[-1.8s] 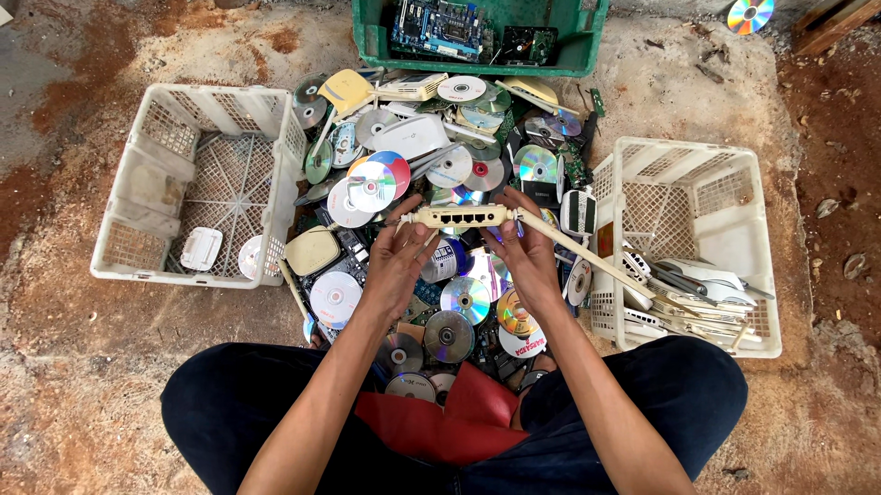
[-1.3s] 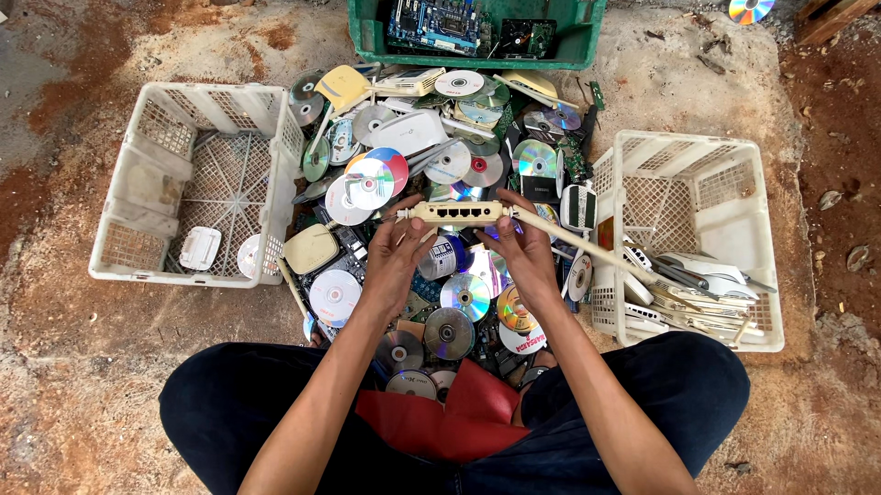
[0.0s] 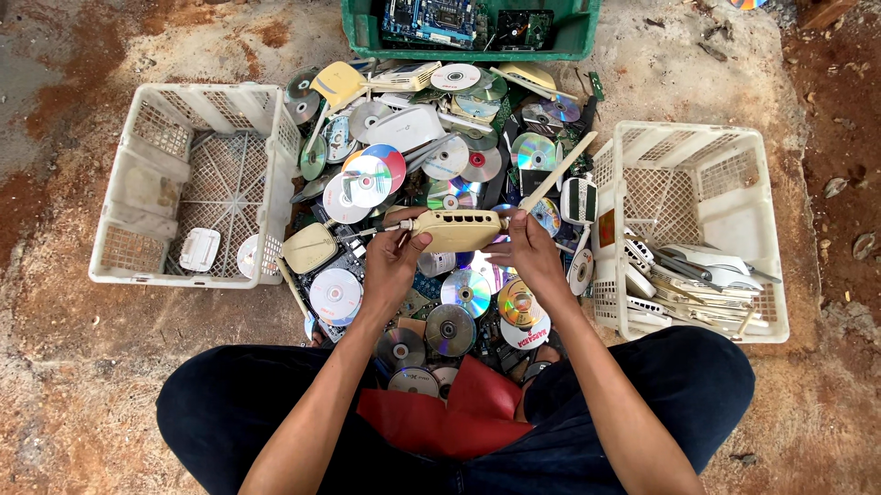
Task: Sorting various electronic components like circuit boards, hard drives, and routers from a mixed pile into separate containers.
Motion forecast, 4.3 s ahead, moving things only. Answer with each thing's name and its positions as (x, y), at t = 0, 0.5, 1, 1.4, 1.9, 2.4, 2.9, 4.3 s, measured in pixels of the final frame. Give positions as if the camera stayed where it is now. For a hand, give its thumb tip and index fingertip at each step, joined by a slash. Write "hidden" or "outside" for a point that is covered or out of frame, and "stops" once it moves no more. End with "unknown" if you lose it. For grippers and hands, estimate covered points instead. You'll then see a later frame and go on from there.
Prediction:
cream router with one antenna: (457, 228) (444, 202) (446, 205) (485, 252) (683, 233) (650, 233) (640, 238) (640, 238)
left hand: (429, 230)/(425, 207) (407, 222)/(398, 187) (415, 225)/(402, 185) (464, 241)/(459, 227) (647, 184)/(650, 181) (634, 216)/(641, 214) (608, 231)/(636, 213) (368, 274)/(369, 238)
right hand: (520, 210)/(494, 213) (480, 232)/(484, 189) (494, 224)/(485, 197) (537, 248)/(535, 228) (703, 260)/(714, 240) (663, 255)/(664, 234) (704, 289)/(662, 256) (555, 276)/(565, 277)

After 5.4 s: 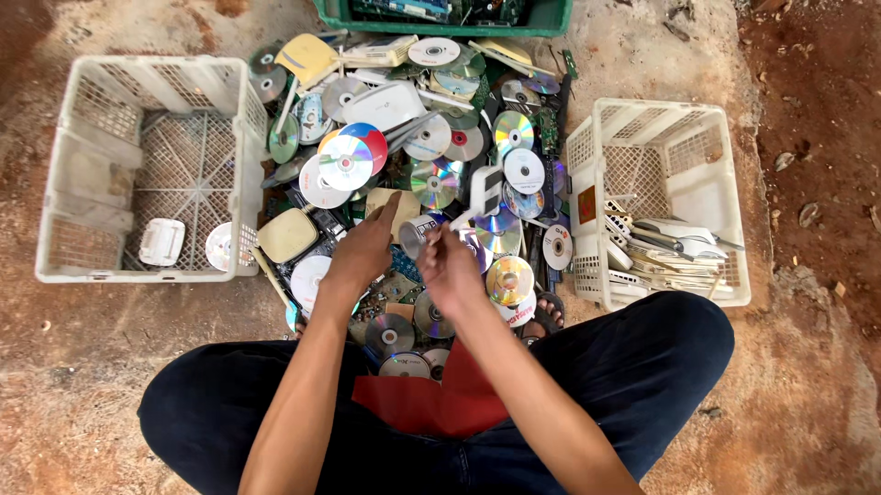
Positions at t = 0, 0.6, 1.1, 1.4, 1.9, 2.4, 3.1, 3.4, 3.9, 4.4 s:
white router with two antennas and dark green underside: (486, 191) (428, 191) (437, 200) (440, 216) (444, 213) (447, 201) (449, 190) (448, 190) (450, 177) (451, 174)
left hand: (390, 241)/(396, 195) (416, 204)/(414, 181) (425, 194)/(416, 191) (408, 194)/(414, 199) (395, 192)/(414, 199) (394, 191)/(402, 187) (395, 182)/(401, 166) (396, 185)/(398, 168) (402, 188)/(396, 157) (405, 189)/(395, 155)
right hand: (447, 226)/(440, 232) (441, 257)/(409, 278) (505, 193)/(486, 188) (507, 198)/(483, 203) (512, 195)/(486, 198) (522, 186)/(492, 182) (518, 185)/(493, 187) (515, 186)/(493, 185) (516, 192)/(497, 173) (522, 189)/(500, 168)

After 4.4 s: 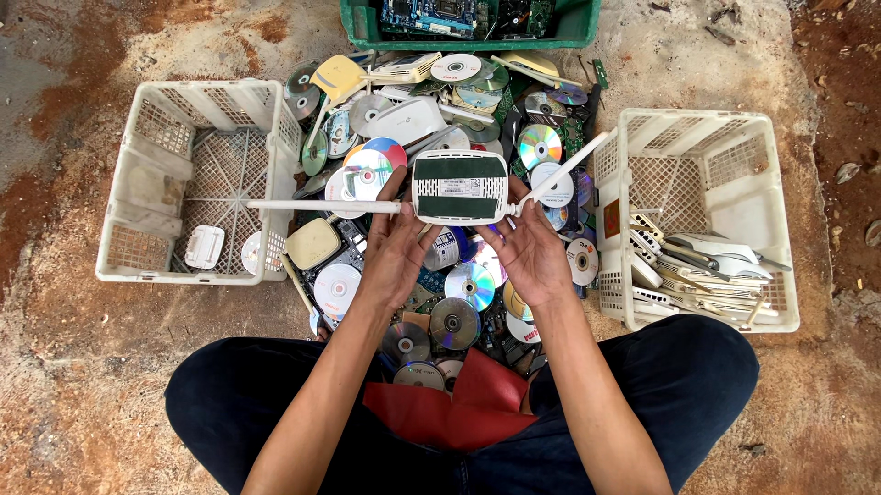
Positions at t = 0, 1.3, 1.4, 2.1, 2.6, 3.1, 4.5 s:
white router with two antennas and dark green underside: (460, 187) (457, 222) (456, 221) (470, 217) (469, 240) (489, 263) (652, 223)
left hand: (408, 202)/(403, 169) (404, 209)/(410, 198) (401, 207)/(409, 197) (388, 208)/(407, 203) (417, 221)/(437, 216) (473, 263)/(468, 230) (609, 216)/(613, 215)
right hand: (529, 203)/(509, 181) (510, 211)/(519, 198) (511, 209)/(518, 197) (555, 211)/(516, 216) (526, 202)/(492, 203) (544, 239)/(542, 193) (678, 256)/(675, 242)

